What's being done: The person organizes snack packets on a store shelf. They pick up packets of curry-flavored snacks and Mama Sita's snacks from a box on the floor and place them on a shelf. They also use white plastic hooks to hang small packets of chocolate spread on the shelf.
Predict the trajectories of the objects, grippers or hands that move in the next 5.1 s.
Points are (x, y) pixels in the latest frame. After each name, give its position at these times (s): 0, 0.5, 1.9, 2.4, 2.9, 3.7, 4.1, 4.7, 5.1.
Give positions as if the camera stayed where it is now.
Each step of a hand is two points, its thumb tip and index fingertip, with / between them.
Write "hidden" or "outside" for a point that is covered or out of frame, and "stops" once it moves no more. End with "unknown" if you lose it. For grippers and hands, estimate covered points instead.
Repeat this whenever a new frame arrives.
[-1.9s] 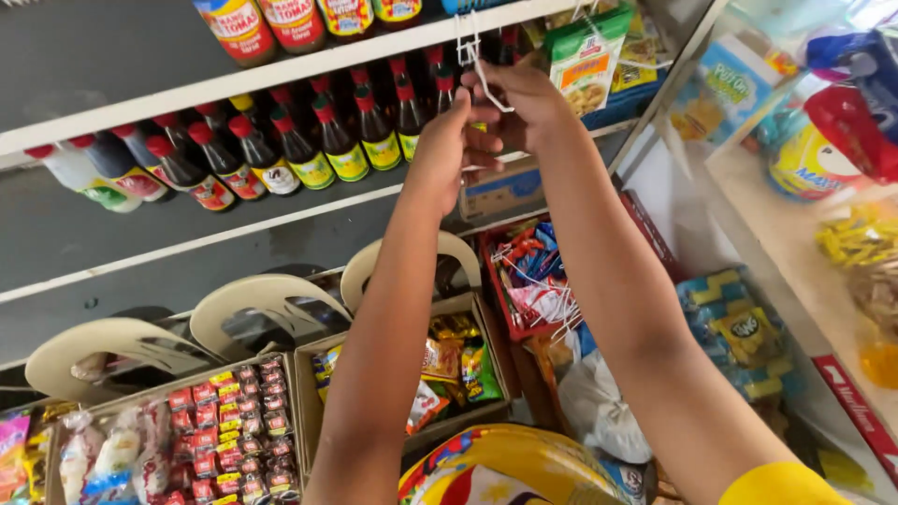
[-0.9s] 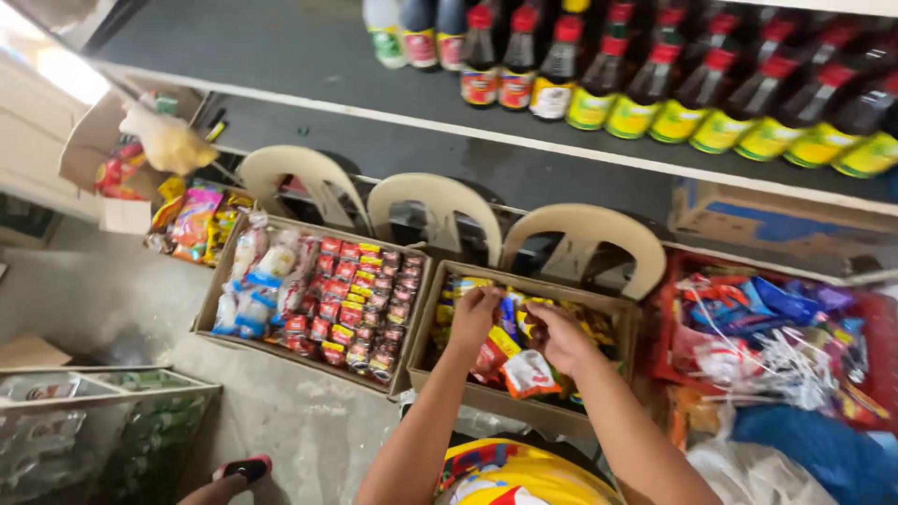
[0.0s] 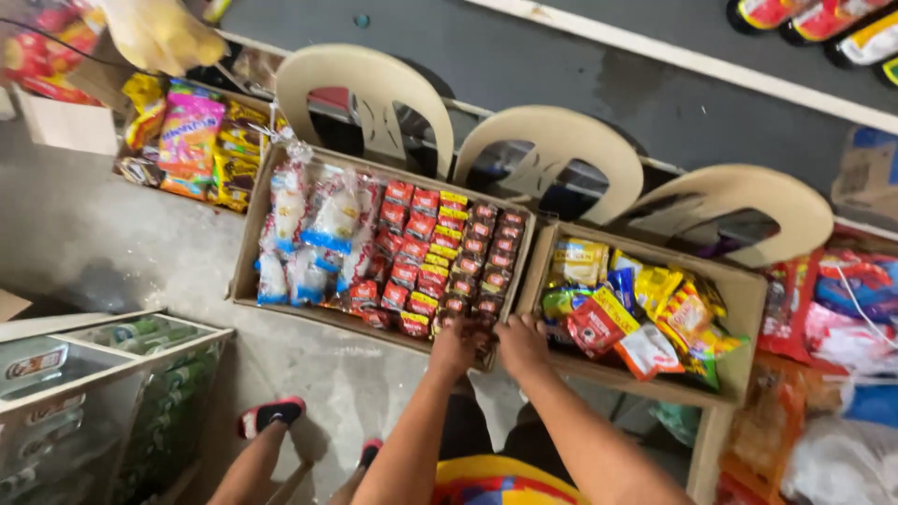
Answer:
brown Great Taste coffee sachet: hidden (479, 335) outside outside outside outside outside outside outside
left hand: (480, 335)/(474, 323) (480, 336)/(472, 327) outside outside outside outside outside outside outside
right hand: (503, 349)/(499, 334) (496, 334)/(496, 329) outside unknown

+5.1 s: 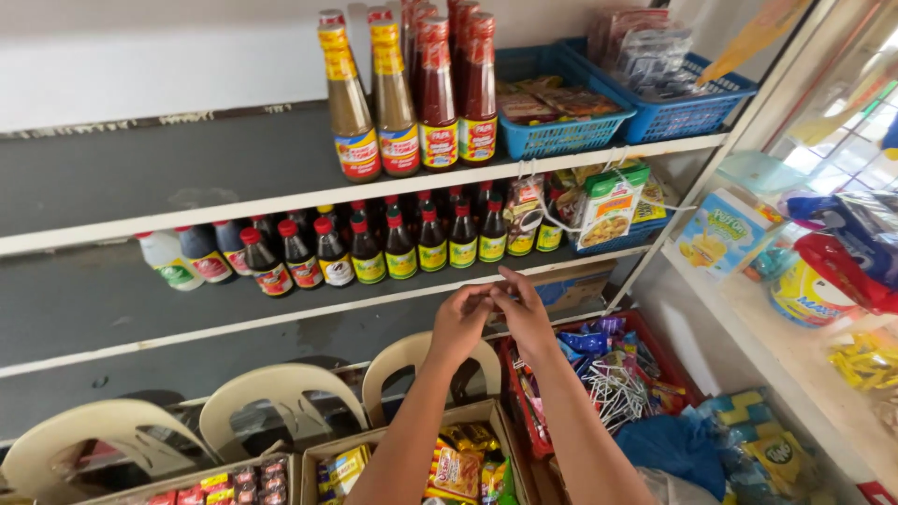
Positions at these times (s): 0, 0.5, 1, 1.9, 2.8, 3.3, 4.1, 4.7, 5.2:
brown Great Taste coffee sachet: hidden hidden hidden outside outside (272, 444) (492, 333) (590, 294) (592, 278)
left hand: (489, 302)/(491, 291) (410, 423)/(413, 413) outside outside outside (260, 461)/(249, 447) (471, 363)/(465, 343) (567, 327)/(558, 300) (574, 307)/(564, 283)
right hand: (497, 294)/(500, 272) (414, 411)/(406, 401) outside outside outside (283, 456)/(296, 438) (503, 371)/(515, 343) (596, 344)/(619, 308) (604, 322)/(620, 286)

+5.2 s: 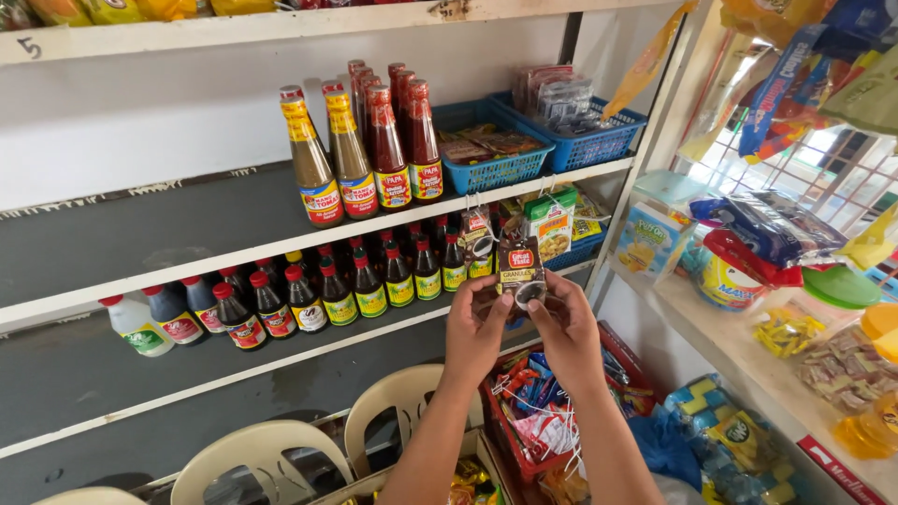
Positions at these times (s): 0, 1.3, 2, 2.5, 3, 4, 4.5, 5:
brown Great Taste coffee sachet: (521, 272) (484, 238) (494, 244) stops
left hand: (509, 296)/(500, 280) (478, 261)/(468, 249) (475, 323)/(450, 291) (375, 483)/(363, 445) outside outside outside outside/(251, 501)
right hand: (533, 304)/(542, 274) (494, 261)/(500, 244) (491, 302)/(502, 288) (364, 450)/(364, 435) outside outside outside outside

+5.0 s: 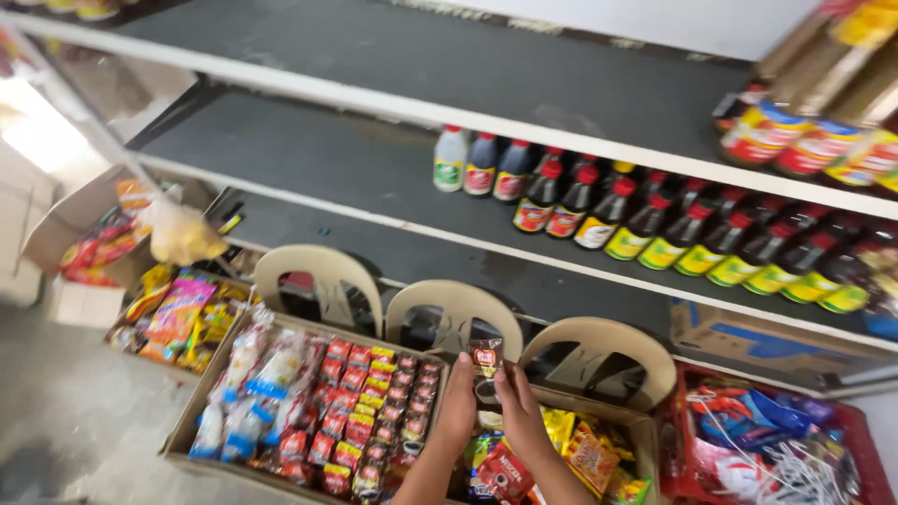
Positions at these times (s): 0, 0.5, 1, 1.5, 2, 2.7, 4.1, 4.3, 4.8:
brown Great Taste coffee sachet: (487, 368) (675, 376) outside outside outside outside hidden hidden hidden
left hand: (462, 356)/(486, 355) (657, 368)/(661, 368) outside outside outside outside (548, 431)/(546, 401) (467, 448)/(468, 423) (403, 446)/(400, 417)
right hand: (503, 372)/(491, 365) (711, 412)/(715, 393) outside outside outside outside (555, 401)/(561, 387) (478, 425)/(475, 416) (416, 442)/(416, 439)

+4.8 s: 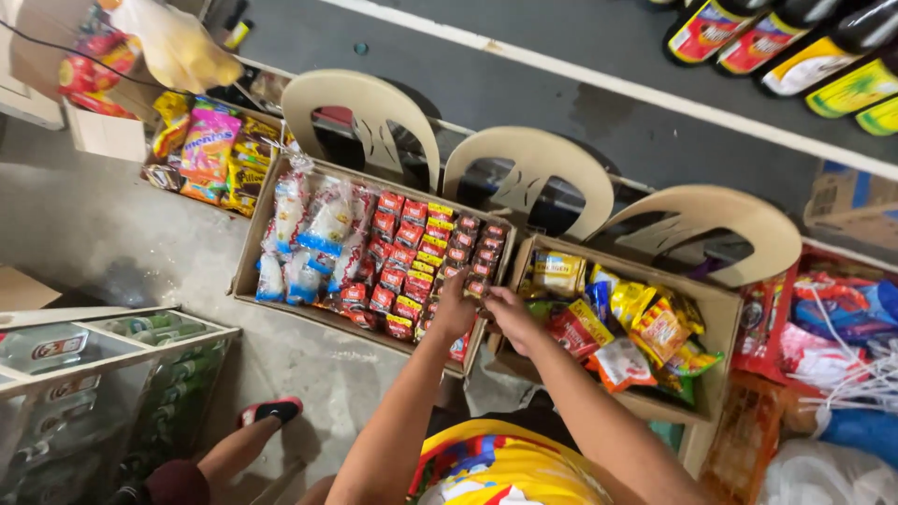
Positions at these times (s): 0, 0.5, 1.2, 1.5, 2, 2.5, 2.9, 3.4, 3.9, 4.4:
brown Great Taste coffee sachet: (476, 288) (476, 277) (471, 268) (472, 269) (505, 303) (648, 347) outside outside outside hidden
left hand: (470, 297)/(466, 266) (480, 293)/(472, 267) (478, 282)/(471, 265) (476, 278)/(469, 270) (495, 273)/(491, 272) (613, 262)/(609, 265) (829, 287)/(810, 294) outside outside outside
right hand: (486, 295)/(484, 290) (481, 291)/(476, 283) (477, 295)/(473, 272) (477, 292)/(474, 276) (516, 285)/(533, 265) (602, 320)/(617, 278) (801, 371)/(803, 330) outside outside outside

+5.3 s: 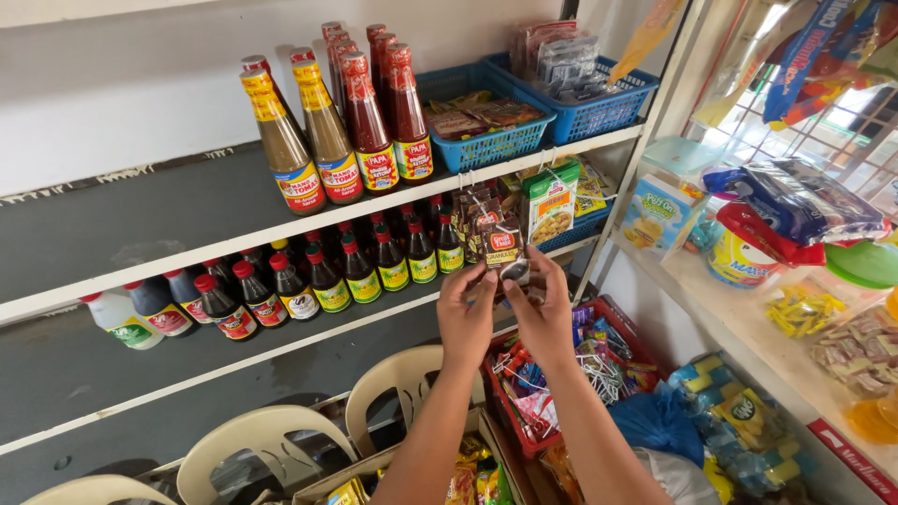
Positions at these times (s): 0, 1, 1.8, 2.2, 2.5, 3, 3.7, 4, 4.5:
left hand: (492, 276)/(487, 266) (485, 276)/(483, 255) (456, 335)/(450, 316) (386, 369)/(371, 349) (313, 411)/(296, 391) outside outside outside outside
right hand: (508, 286)/(533, 247) (499, 286)/(507, 247) (492, 333)/(500, 317) (425, 362)/(430, 342) (341, 394)/(342, 377) outside outside outside outside

